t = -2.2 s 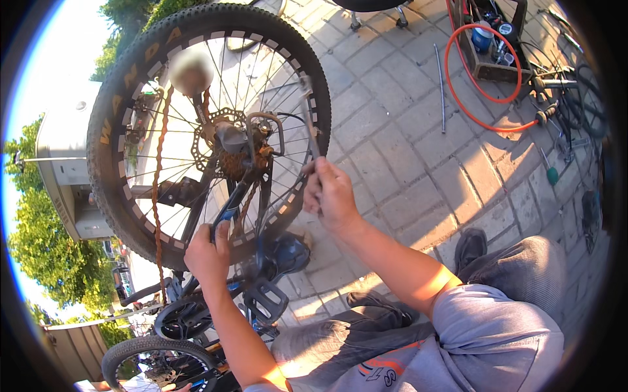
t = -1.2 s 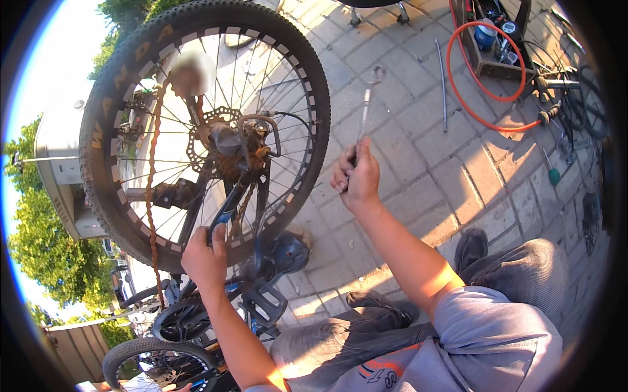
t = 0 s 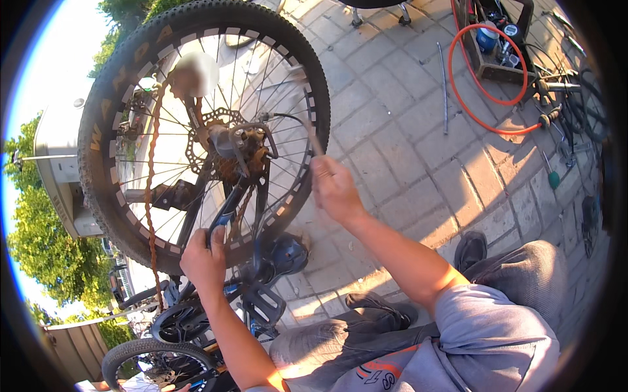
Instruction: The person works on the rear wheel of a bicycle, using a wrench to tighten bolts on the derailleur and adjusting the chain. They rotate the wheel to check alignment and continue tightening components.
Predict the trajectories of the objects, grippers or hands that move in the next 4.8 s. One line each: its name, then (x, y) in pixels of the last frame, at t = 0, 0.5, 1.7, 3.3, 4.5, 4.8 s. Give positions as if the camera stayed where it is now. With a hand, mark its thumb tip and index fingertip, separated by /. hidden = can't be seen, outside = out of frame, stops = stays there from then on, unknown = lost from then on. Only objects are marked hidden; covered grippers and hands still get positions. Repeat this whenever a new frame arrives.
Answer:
silver wrench: (310, 127) hidden (412, 116) stops
bicycle rear wheel: (208, 137) (208, 137) (215, 138) (216, 142) (219, 146) (235, 138)
black bicycle pedal with crank: (262, 304) (262, 304) (262, 304) (262, 304) (262, 319) (263, 332)
left hand: (219, 227)/(208, 243) (221, 224)/(209, 242) (226, 223)/(213, 240) (227, 227)/(215, 244) (285, 326)/(277, 318) (242, 353)/(254, 342)
right hand: (325, 149)/(321, 172) (327, 142)/(317, 162) (302, 98)/(301, 86) (299, 189)/(304, 195) (260, 262)/(264, 256) (240, 308)/(243, 299)

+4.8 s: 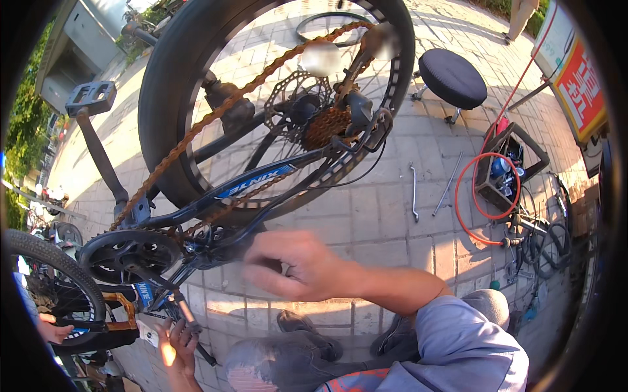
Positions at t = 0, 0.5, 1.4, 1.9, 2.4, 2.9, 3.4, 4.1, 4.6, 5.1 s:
bicycle rear wheel: (283, 108) (294, 106) (289, 107) (277, 105) (274, 102) (265, 101) (259, 113) (288, 88) (292, 89) (280, 104)
black bicycle pedal with crank: (182, 312) (143, 331) (64, 319) (52, 310) (48, 307) (111, 320) (158, 321) (244, 258) (57, 274) (106, 332)
rear derailleur with shift cable: (358, 110) (358, 110) (358, 110) (358, 110) (358, 110) (355, 111) (344, 120) stops
left hand: (154, 326)/(168, 319) (135, 337)/(136, 323) (68, 348)/(65, 331) unknown
right hand: (249, 275)/(253, 265) (353, 285)/(362, 275) (347, 282)/(355, 271) (340, 291)/(344, 276) (348, 263)/(354, 252) (372, 64)/(351, 61) (370, 86)/(356, 84) (416, 103)/(405, 102) (390, 107)/(380, 108) (397, 93)/(391, 94)

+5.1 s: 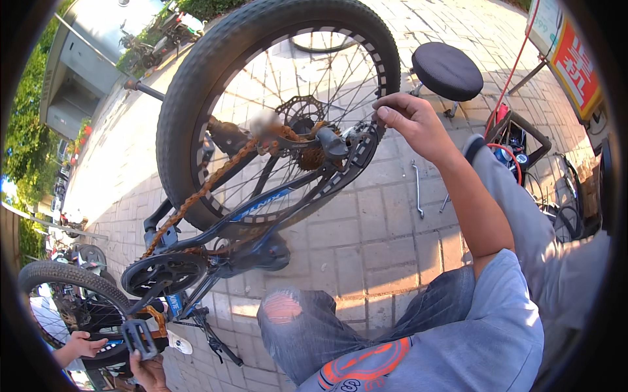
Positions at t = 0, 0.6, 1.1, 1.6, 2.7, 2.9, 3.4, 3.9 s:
bicycle rear wheel: (283, 120) (282, 120) (295, 112) (280, 116) (286, 120) (289, 115) (293, 107) (303, 123)
black bicycle pedal with crank: (139, 339) (247, 295) (208, 256) (245, 291) (226, 260) (249, 262) (190, 271) (230, 281)
left hand: (132, 349)/(135, 339) (253, 306)/(248, 298) (194, 288)/(204, 264) (253, 302)/(245, 291) (256, 275)/(227, 268) (278, 280)/(249, 270) (212, 297)/(168, 267) (231, 325)/(233, 307)
right hand: (380, 111)/(377, 110) (390, 109)/(384, 108) (405, 106)/(396, 105) (401, 114)/(391, 112) (411, 100)/(399, 98) (416, 103)/(406, 102) (375, 321)/(376, 311) (391, 358)/(395, 348)

